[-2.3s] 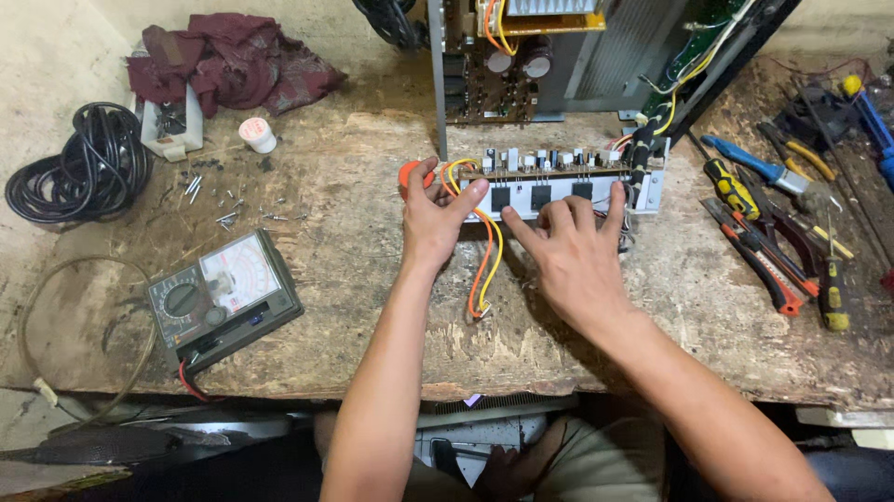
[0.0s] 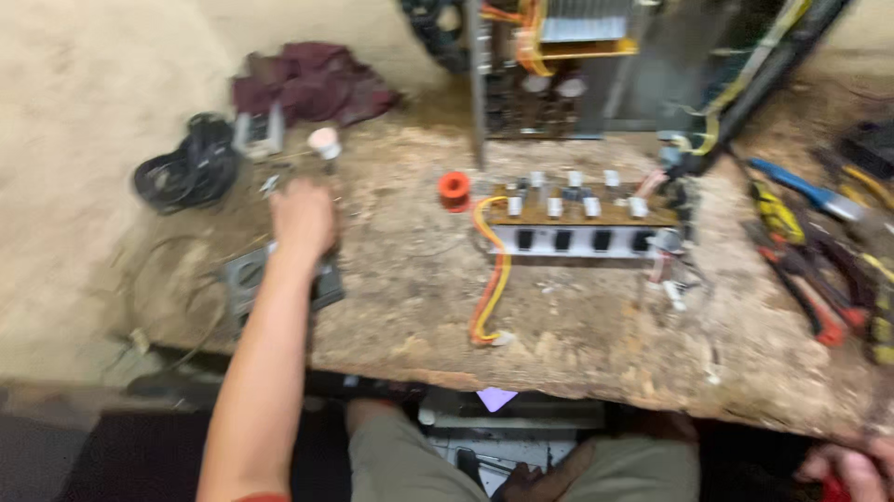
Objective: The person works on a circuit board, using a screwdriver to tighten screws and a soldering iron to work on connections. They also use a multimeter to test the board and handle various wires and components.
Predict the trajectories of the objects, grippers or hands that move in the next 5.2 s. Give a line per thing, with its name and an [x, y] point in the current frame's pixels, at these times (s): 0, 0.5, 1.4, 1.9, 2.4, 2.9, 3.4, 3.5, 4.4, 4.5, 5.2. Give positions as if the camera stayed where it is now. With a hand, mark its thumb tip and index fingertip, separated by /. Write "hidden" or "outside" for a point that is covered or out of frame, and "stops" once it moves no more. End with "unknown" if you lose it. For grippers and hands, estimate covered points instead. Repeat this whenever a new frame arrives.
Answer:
yellow and black screwdriver: [767, 206] [767, 206] [867, 227] [649, 343] [649, 345] [639, 338] [634, 330] [634, 331] [622, 339] [620, 335] [634, 326]
long screwdriver with red and black handle: [835, 487] outside outside stops
small metal screw: hidden [572, 237] [596, 263] [597, 262] [603, 263] stops
left hand: [323, 201]/[324, 203] [566, 235]/[573, 227] [589, 269]/[599, 265] [595, 259]/[604, 258] [604, 266]/[615, 265] [604, 268]/[621, 263] [604, 267]/[621, 262] [604, 267]/[622, 263] [612, 275]/[624, 281] [613, 272]/[623, 281] [613, 281]/[631, 287]
right hand: [833, 461]/[816, 435] [892, 386]/outside [835, 251]/[862, 233] [652, 373]/[666, 331] [653, 379]/[666, 340] [636, 372]/[658, 330] [630, 363]/[652, 322] [630, 363]/[652, 322] [641, 347]/[622, 320] [643, 346]/[606, 352] [653, 362]/[640, 331]

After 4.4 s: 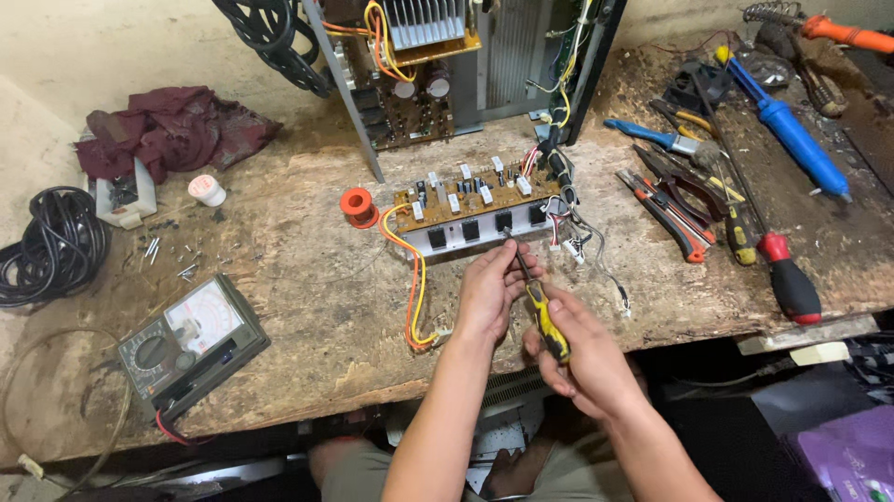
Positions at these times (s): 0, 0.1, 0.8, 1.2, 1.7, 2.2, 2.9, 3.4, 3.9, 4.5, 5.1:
yellow and black screwdriver: [539, 300] [535, 298] [544, 286] [531, 290] [531, 291] [527, 283] [575, 283] stops
left hand: [515, 245]/[527, 248] [515, 243]/[526, 248] [517, 251]/[534, 252] [519, 247]/[523, 258] [521, 246]/[524, 264] [513, 252]/[529, 252] [497, 234]/[484, 175] [497, 233]/[481, 176] stops
right hand: [553, 302]/[533, 283] [555, 301]/[527, 316] [565, 311]/[549, 288] [533, 339]/[553, 309] [530, 350]/[554, 303] [534, 327]/[556, 285] [575, 307]/[571, 279] stops

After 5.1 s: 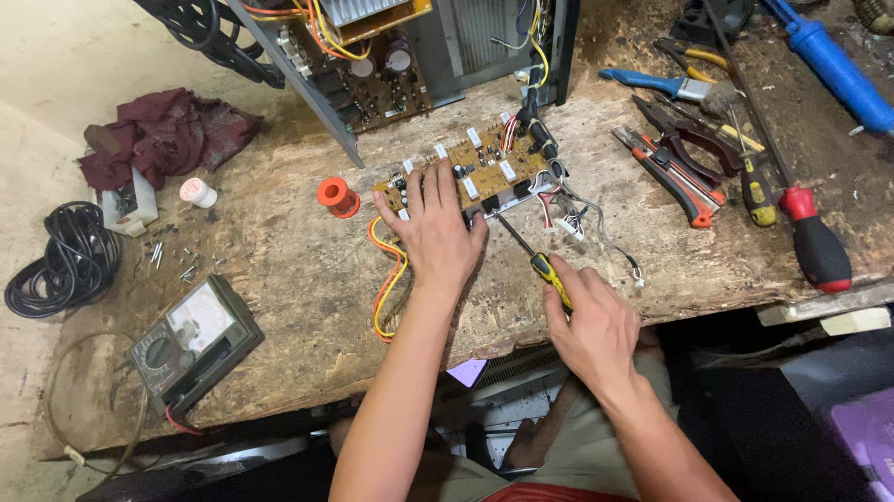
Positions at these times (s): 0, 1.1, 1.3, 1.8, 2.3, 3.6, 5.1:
yellow and black screwdriver: [543, 266] [527, 274] [525, 278] [529, 279] [525, 281] [548, 230] [555, 240]
left hand: [472, 216]/[442, 160] [472, 218]/[448, 167] [517, 256]/[509, 268] [521, 239]/[516, 266] [513, 234]/[511, 249] [452, 250]/[378, 171] [437, 236]/[365, 176]
right hand: [548, 289]/[547, 260] [517, 281]/[538, 268] [532, 272]/[542, 258] [536, 327]/[542, 287] [521, 325]/[547, 289] [549, 228]/[569, 239] [557, 256]/[587, 250]

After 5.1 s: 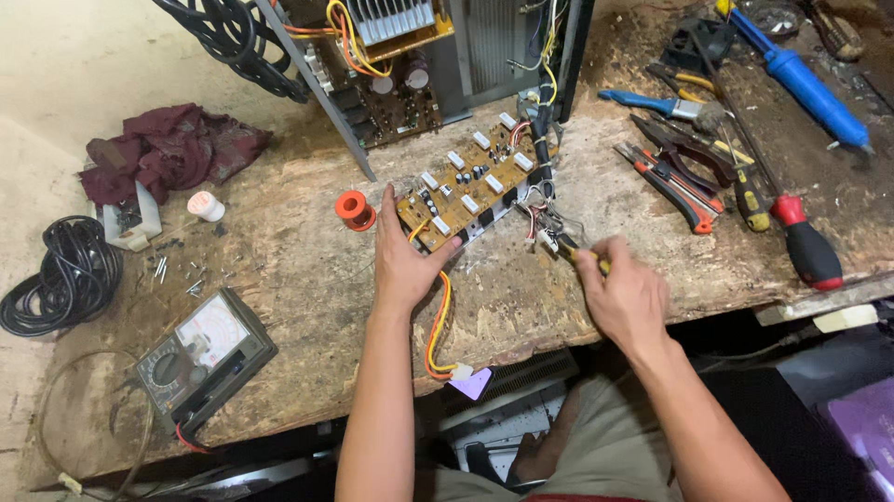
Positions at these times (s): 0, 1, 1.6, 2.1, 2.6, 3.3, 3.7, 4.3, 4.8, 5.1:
right hand: [574, 262]/[601, 256] [568, 257]/[585, 247] [567, 256]/[588, 239] [569, 251]/[577, 238] stops

